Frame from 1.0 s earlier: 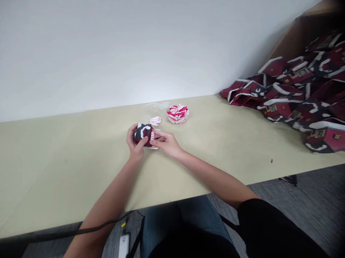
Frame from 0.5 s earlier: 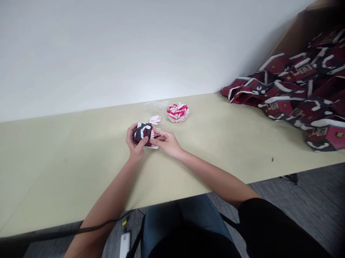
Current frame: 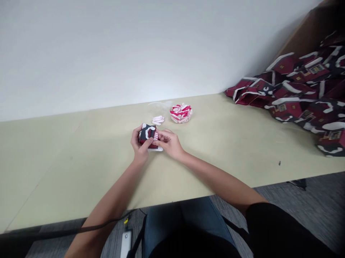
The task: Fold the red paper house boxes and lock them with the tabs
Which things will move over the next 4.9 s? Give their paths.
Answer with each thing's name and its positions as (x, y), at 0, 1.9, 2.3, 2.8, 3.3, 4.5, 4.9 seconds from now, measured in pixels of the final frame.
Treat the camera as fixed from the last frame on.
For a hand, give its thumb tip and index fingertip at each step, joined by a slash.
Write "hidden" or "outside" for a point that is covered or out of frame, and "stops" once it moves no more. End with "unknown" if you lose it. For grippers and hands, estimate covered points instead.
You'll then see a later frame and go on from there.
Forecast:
red paper house: (333, 140) (324, 134) (202, 147) (147, 142) (133, 135) (147, 145) (147, 146)
red and white striped tab: hidden hidden hidden hidden (155, 122) (152, 136) (152, 135)
left hand: (151, 138)/(144, 128) (154, 137)/(130, 116) (186, 162)/(179, 131) (160, 144)/(149, 132) (147, 136)/(137, 123) (145, 125)/(151, 132) (146, 126)/(152, 133)
right hand: (150, 142)/(152, 136) (295, 133)/(323, 128) (194, 147)/(194, 124) (155, 124)/(153, 118) (155, 120)/(156, 119) (155, 136)/(153, 135) (154, 136)/(153, 137)

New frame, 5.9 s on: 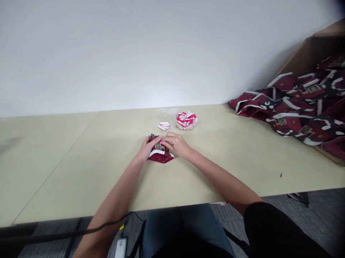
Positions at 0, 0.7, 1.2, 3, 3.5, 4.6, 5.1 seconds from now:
red paper house: (161, 150) (163, 147) (164, 150) (38, 151) hidden hidden hidden
large cardboard box: (319, 85) (319, 85) (319, 85) (319, 85) outside outside outside
left hand: (162, 136)/(158, 139) (158, 132)/(161, 138) (161, 134)/(162, 141) (222, 160)/(222, 139) (236, 128)/(232, 114) (252, 128)/(250, 118) (278, 140)/(264, 112)
right hand: (161, 142)/(161, 145) (167, 140)/(164, 138) (167, 141)/(162, 142) (201, 138)/(199, 113) outside outside outside

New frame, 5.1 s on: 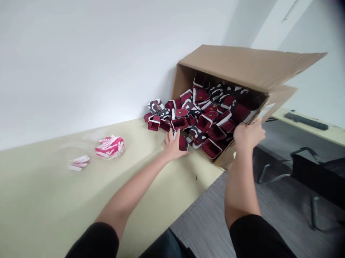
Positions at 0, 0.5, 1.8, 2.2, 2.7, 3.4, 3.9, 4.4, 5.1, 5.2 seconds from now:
red paper house: (156, 107) (156, 107) (156, 107) (156, 107) (156, 107) (140, 112) (139, 114) (3, 242) outside outside
red paper house: (182, 143) hidden (177, 144) (159, 144) (154, 147) (151, 149) stops
red paper house: hidden hidden (203, 124) (181, 136) (184, 157) hidden hidden (190, 166) stops
right hand: (244, 126)/(251, 120) (239, 127)/(254, 121) (206, 128)/(202, 121) (179, 142)/(175, 133) (179, 166)/(190, 151) (148, 108)/(152, 106) (147, 109)/(151, 109) (88, 173)/(96, 173) (76, 172)/(76, 173) (76, 171)/(75, 172)

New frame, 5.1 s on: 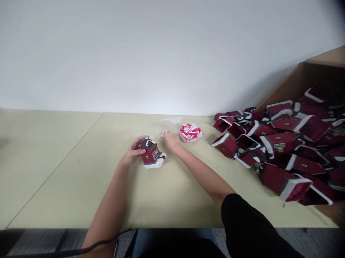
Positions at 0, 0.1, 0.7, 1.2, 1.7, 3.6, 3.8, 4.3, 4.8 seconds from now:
red paper house: (151, 153) (152, 153) (154, 152) (159, 153) (161, 152) (79, 140) (79, 140) hidden hidden
red paper house: (226, 145) (226, 145) (226, 145) (226, 145) (226, 145) (214, 149) (181, 156) (163, 155) (162, 155)
red and white striped tab: (163, 135) (163, 134) (160, 145) (162, 145) (163, 145) hidden hidden hidden hidden
left hand: (146, 151)/(148, 138) (146, 151)/(147, 138) (147, 146)/(150, 138) (153, 143)/(159, 141) (154, 142)/(161, 143) (146, 136)/(120, 119) (185, 175)/(178, 138) (166, 167)/(162, 141) (164, 160)/(159, 144)
right hand: (165, 137)/(163, 138) (166, 137)/(163, 137) (159, 150)/(158, 145) (165, 147)/(159, 145) (167, 146)/(161, 145) (214, 154)/(215, 146) (187, 162)/(183, 154) (168, 135)/(164, 134) (165, 138)/(164, 136)

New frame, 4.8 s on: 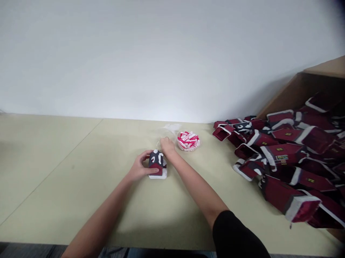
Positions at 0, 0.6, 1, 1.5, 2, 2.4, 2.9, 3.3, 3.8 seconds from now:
red paper house: (157, 164) (151, 158) (150, 159) (151, 162) (152, 162) (155, 164) (160, 167) stops
red and white striped tab: hidden (164, 143) (164, 144) (153, 154) (154, 153) (154, 154) (159, 154) stops
left hand: (158, 170)/(155, 153) (149, 158)/(148, 147) (144, 155)/(151, 149) (143, 153)/(152, 152) (145, 153)/(156, 154) (147, 153)/(157, 155) (150, 154)/(165, 161) (149, 155)/(164, 158) (150, 156)/(164, 162)
right hand: (163, 146)/(161, 144) (165, 143)/(162, 137) (163, 148)/(163, 140) (157, 154)/(151, 154) (157, 155)/(152, 155) (159, 155)/(152, 156) (163, 156)/(159, 154) (165, 156)/(159, 158) (163, 156)/(159, 161)

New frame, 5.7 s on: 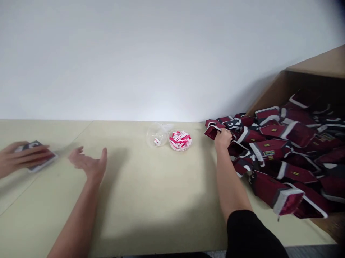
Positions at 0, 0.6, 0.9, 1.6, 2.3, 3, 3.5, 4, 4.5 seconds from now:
red paper house: (215, 131) (164, 125) (126, 154) (117, 153) (133, 158) (136, 163) (139, 164) stops
red and white striped tab: hidden hidden hidden (156, 143) (148, 150) (143, 161) (143, 158) (139, 157) (139, 159)
right hand: (219, 132)/(219, 129) (176, 126)/(176, 122) (143, 155)/(139, 143) (159, 150)/(154, 145) (147, 150)/(143, 144) (145, 162)/(138, 162) (145, 159)/(138, 160) (144, 159)/(139, 157) (142, 159)/(140, 161)

